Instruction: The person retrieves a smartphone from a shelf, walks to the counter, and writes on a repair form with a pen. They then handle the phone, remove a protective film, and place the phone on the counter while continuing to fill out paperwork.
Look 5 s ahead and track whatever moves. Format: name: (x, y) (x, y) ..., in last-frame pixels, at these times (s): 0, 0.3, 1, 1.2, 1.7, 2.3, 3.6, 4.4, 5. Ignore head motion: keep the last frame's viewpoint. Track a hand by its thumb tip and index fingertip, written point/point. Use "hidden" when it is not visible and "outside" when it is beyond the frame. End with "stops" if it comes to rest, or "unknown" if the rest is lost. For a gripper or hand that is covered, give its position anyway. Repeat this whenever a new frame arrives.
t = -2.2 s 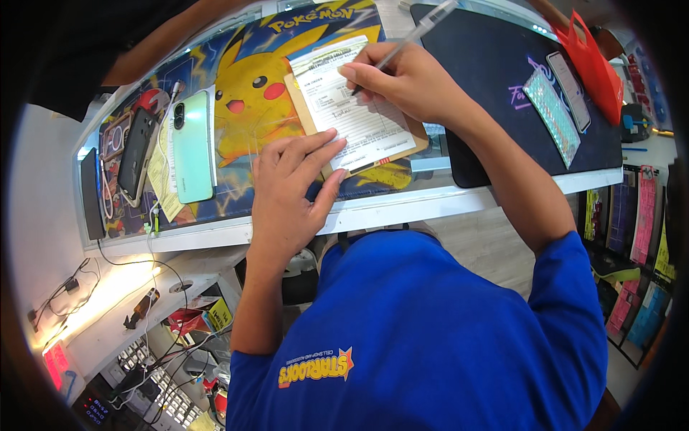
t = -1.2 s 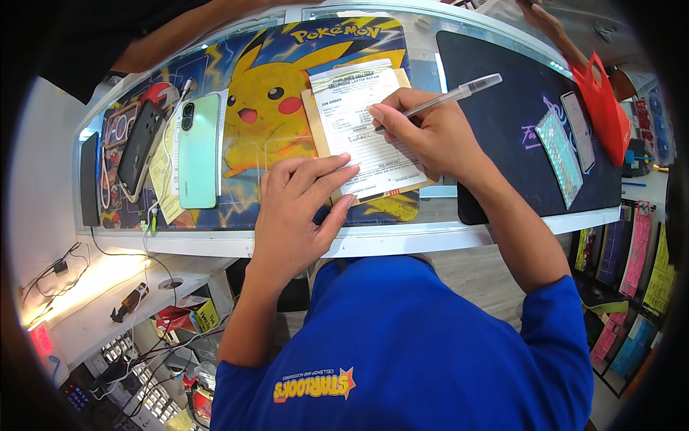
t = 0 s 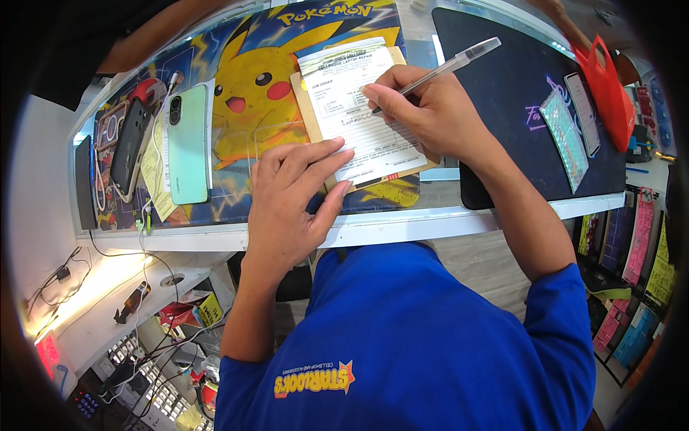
clear ballpoint pen: (437, 72) (436, 72) (437, 69) (443, 73) (440, 77) (441, 67) (485, 65) (456, 85) (454, 76)
left hand: (340, 188)/(348, 156) (341, 188)/(348, 156) (340, 188)/(348, 155) (341, 189)/(349, 157) (341, 189)/(348, 157) (343, 189)/(348, 156) (378, 149)/(359, 93) unknown
right hand: (370, 95)/(374, 98) (370, 96)/(377, 104) (370, 93)/(376, 101) (372, 93)/(377, 102) (369, 98)/(375, 105) (374, 83)/(375, 98) (419, 66)/(415, 87) (389, 96)/(395, 107) (390, 94)/(397, 105)

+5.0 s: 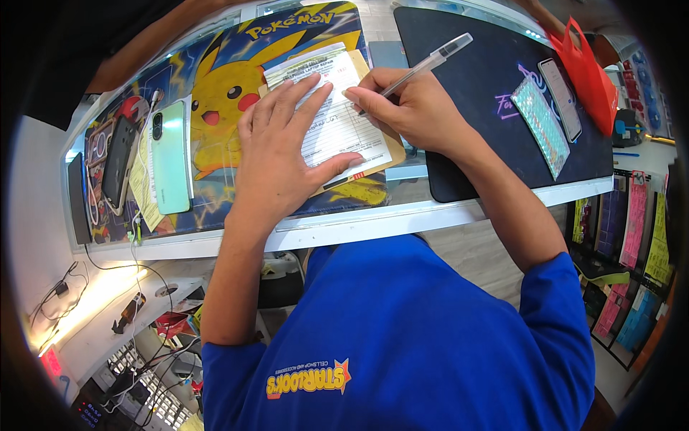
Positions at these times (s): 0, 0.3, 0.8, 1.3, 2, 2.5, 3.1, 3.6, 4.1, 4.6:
clear ballpoint pen: (416, 72) (418, 72) (435, 53) (387, 36) (385, 32) (388, 34) (386, 32) (392, 32) (407, 20) (395, 31)
right hand: (352, 96)/(362, 106) (353, 101)/(364, 107) (363, 62)/(367, 80) (328, 54)/(338, 69) (330, 51)/(343, 71) (332, 54)/(344, 69) (331, 52)/(348, 71) (339, 51)/(352, 66) (352, 16)/(351, 43) (330, 44)/(341, 63)

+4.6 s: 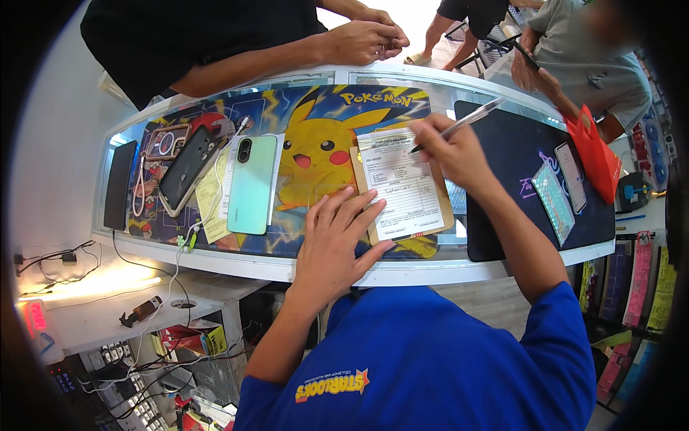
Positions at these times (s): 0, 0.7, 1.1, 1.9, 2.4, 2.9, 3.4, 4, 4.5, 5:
clear ballpoint pen: (458, 126) (420, 146) (415, 152) (440, 138) (462, 131) (427, 130) (429, 128) (430, 124) stops
right hand: (411, 129)/(414, 143) (372, 159)/(377, 166) (376, 155)/(382, 158) (392, 134)/(391, 139) (416, 131)/(415, 140) (380, 140)/(386, 150) (384, 140)/(390, 150) (386, 137)/(391, 149) (391, 135)/(394, 147) (392, 135)/(395, 148)

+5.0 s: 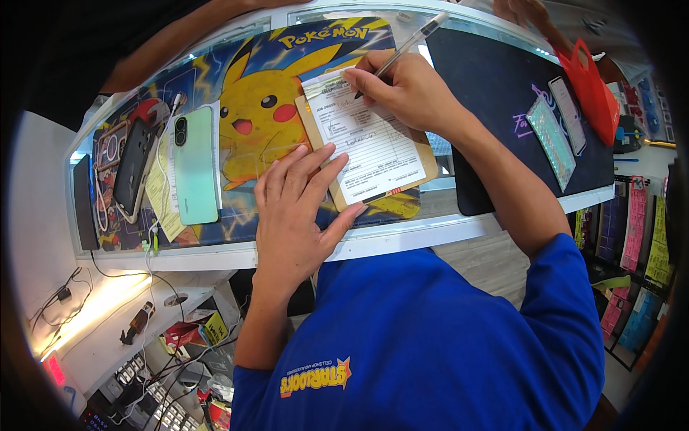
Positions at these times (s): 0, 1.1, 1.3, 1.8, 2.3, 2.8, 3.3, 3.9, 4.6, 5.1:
clear ballpoint pen: (402, 53) (447, 97) stops
mint green smartphone: (195, 166) (226, 348) (317, 364) (318, 378) (329, 396) (354, 347) (342, 335) (308, 356) (298, 355) (291, 367)
SIM ejector pin with red handle: hidden hidden hidden (297, 304) (308, 365) (340, 319) (370, 298) (358, 319) (335, 356) (323, 362)
left hand: (355, 209)/(342, 160) (170, 349)/(168, 296) (305, 378)/(288, 354) (294, 380)/(303, 357) (304, 382)/(298, 372) (326, 332)/(329, 323) (328, 340)/(306, 301) (302, 358)/(273, 321) (330, 352)/(257, 341) (320, 353)/(246, 369)
right hand: (348, 74)/(356, 88) (363, 293)/(356, 286) (322, 224)/(318, 217) (300, 308)/(304, 298) (312, 373)/(321, 364) (342, 326)/(339, 318) (360, 312)/(360, 306) (349, 329)/(347, 322) (322, 369)/(324, 356) (320, 368)/(322, 361)

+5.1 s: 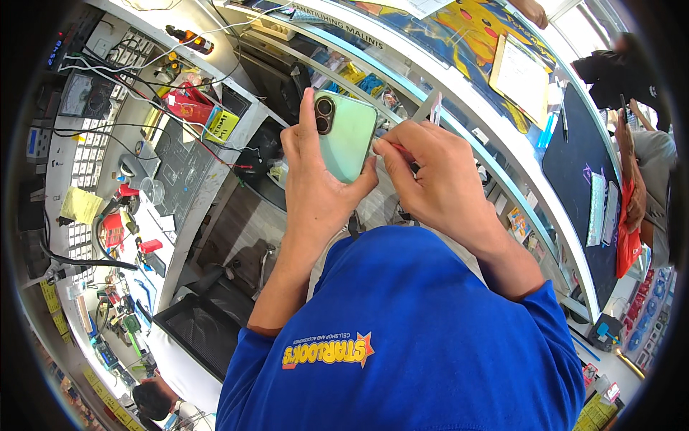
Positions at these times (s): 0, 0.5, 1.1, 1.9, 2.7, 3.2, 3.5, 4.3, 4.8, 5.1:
mint green smartphone: (344, 136) (317, 164) (550, 142) (550, 123) (544, 122) (543, 122) (543, 121) (577, 167) (583, 166) (583, 166)
SIM card tray: hidden hidden hidden hidden (527, 82) (527, 82) (527, 81) (503, 98) hidden hidden
left hand: (371, 162)/(305, 90) (330, 148)/(334, 125) (546, 95)/(540, 85) (536, 76)/(528, 81) (530, 74)/(522, 81) (530, 76)/(522, 82) (532, 78)/(522, 82) (513, 106)/(513, 97) (530, 111)/(528, 89) (351, 152)/(350, 142)
right hand: (387, 151)/(393, 149) (392, 181)/(398, 145) (551, 133)/(540, 129) (559, 105)/(545, 98) (554, 105)/(540, 102) (554, 105)/(539, 102) (555, 104)/(540, 101) (587, 155)/(593, 150) (621, 146)/(621, 140) (444, 135)/(435, 139)

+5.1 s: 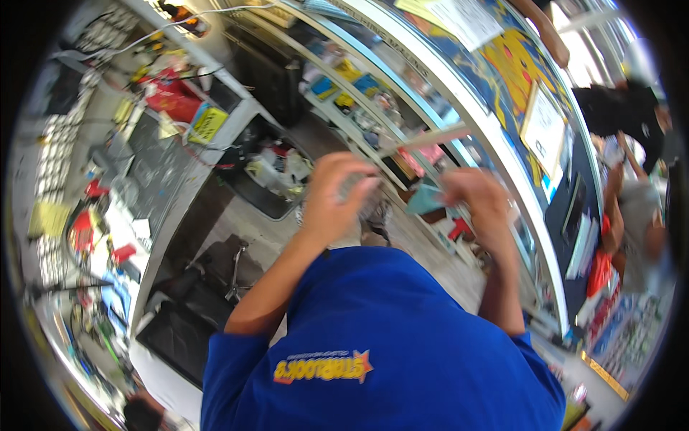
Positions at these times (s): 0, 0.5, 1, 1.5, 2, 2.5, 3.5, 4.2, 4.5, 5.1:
SIM card tray: hidden hidden hidden (277, 258) (187, 239) (126, 221) hidden hidden hidden (538, 147)
left hand: (371, 184)/(371, 173) (253, 223)/(255, 218) (305, 215)/(301, 206) (284, 261)/(274, 253) (218, 278)/(208, 270) (129, 219)/(125, 219) (115, 180)/(119, 177) (91, 201)/(100, 189) (205, 167)/(213, 154) (531, 131)/(523, 124)
right hand: (472, 182)/(459, 181) (411, 230)/(416, 235) (405, 202)/(406, 209) (359, 175)/(365, 179) (287, 195)/(297, 192) (144, 196)/(152, 196) (118, 193)/(125, 190) (110, 208)/(118, 200) (242, 210)/(249, 203) (552, 158)/(554, 138)

